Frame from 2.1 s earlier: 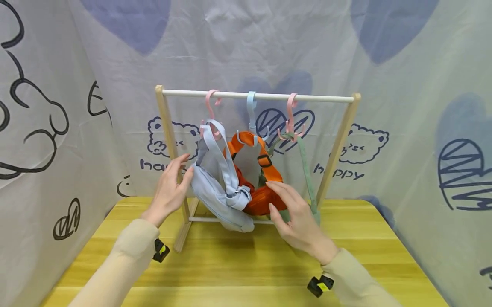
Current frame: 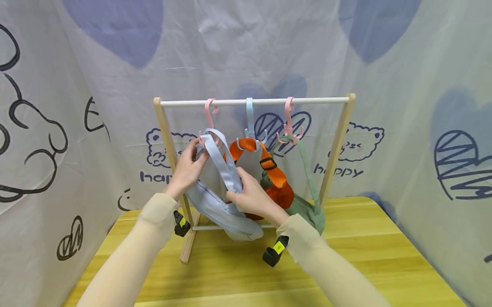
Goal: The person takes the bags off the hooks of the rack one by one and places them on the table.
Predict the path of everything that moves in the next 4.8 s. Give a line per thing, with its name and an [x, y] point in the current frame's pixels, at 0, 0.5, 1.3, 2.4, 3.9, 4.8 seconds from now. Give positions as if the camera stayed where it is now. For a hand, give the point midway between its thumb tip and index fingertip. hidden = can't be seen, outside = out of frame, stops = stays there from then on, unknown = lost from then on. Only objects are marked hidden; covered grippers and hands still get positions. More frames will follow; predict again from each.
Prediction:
light blue bag: [221, 209] [223, 207] [223, 209] [223, 209] [219, 207] [222, 222]
left hand: [208, 144] [211, 145] [209, 140] [205, 136] [202, 130] [200, 153]
right hand: [227, 182] [221, 156] [218, 147] [219, 143] [216, 141] [218, 158]

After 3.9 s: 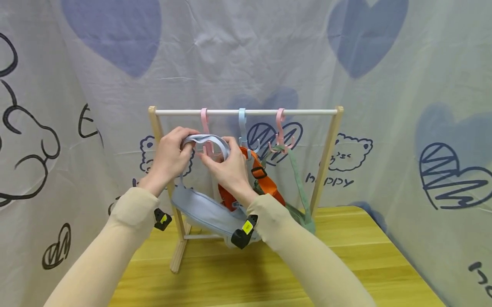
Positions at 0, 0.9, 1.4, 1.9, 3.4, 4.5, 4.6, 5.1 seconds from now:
light blue bag: [211, 214] [214, 229] [213, 243] [210, 251] [205, 260] [205, 270] [203, 274] [197, 281]
left hand: [196, 138] [193, 160] [198, 172] [205, 177] [198, 183] [185, 194] [184, 199] [180, 234]
right hand: [209, 149] [211, 165] [215, 199] [223, 228] [227, 260] [239, 233] [238, 232] [234, 230]

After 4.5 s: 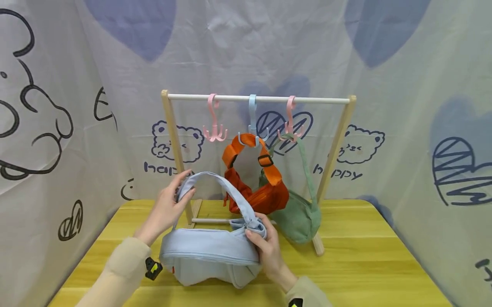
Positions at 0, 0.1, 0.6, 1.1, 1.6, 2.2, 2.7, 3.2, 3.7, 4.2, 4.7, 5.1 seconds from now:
light blue bag: [211, 252] [210, 255] [204, 261] [207, 254] [207, 250] [210, 254] [215, 258] [212, 256] [202, 264] [192, 271] [183, 275] [184, 275]
left hand: [195, 179] [193, 185] [189, 217] [187, 232] [183, 233] [182, 225] [187, 221] [187, 215] [185, 220] [175, 229] [165, 240] [162, 249]
right hand: [245, 219] [245, 218] [241, 216] [244, 214] [248, 211] [247, 216] [243, 211] [245, 218] [234, 233] [225, 240] [223, 243] [225, 244]

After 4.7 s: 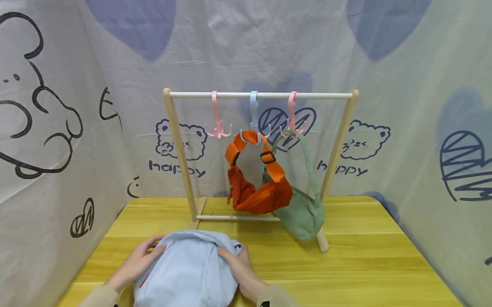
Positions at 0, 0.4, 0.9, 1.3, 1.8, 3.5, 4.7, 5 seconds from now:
light blue bag: [188, 270] [189, 270] [189, 270] [188, 271] [176, 271] [147, 274] stops
left hand: [170, 236] [168, 245] [167, 246] [166, 245] [155, 245] unknown
right hand: [227, 240] [229, 241] [232, 245] [233, 252] [223, 254] [195, 264] [248, 204] [258, 192]

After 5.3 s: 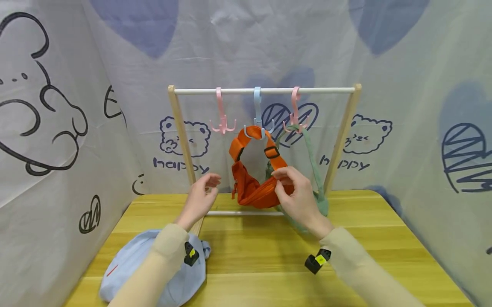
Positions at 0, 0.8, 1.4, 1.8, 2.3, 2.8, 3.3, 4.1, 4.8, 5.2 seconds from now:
orange bag: [261, 189] [261, 189] [263, 189] [266, 193] [261, 197] [258, 201] [256, 205] [249, 204] [244, 200] [243, 195]
left hand: [218, 181] [229, 159] [233, 145] [239, 147] [242, 148] [247, 148] [249, 152] [243, 147] [238, 135] [237, 129]
right hand: [271, 178] [273, 154] [269, 146] [268, 146] [266, 141] [262, 137] [260, 136] stops

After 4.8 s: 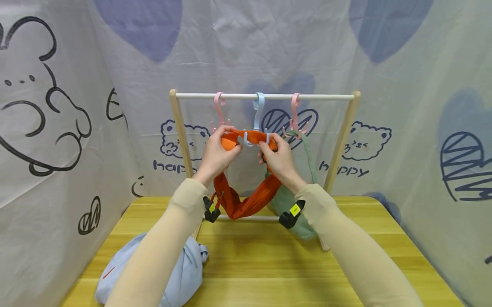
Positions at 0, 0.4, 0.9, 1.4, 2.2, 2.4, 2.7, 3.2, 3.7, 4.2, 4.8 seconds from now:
orange bag: [243, 203] [241, 198] [242, 199] [243, 203] [245, 205] [245, 206] [246, 207] [246, 208] [247, 210] [246, 220] [243, 224]
left hand: [238, 139] [238, 133] [238, 129] [239, 133] [240, 138] [239, 138] [238, 139] [238, 139] [238, 141] [242, 151] [242, 157]
right hand: [257, 141] [257, 141] [257, 141] [258, 141] [257, 141] [256, 141] [255, 142] [255, 141] [258, 144] [260, 167] [263, 190]

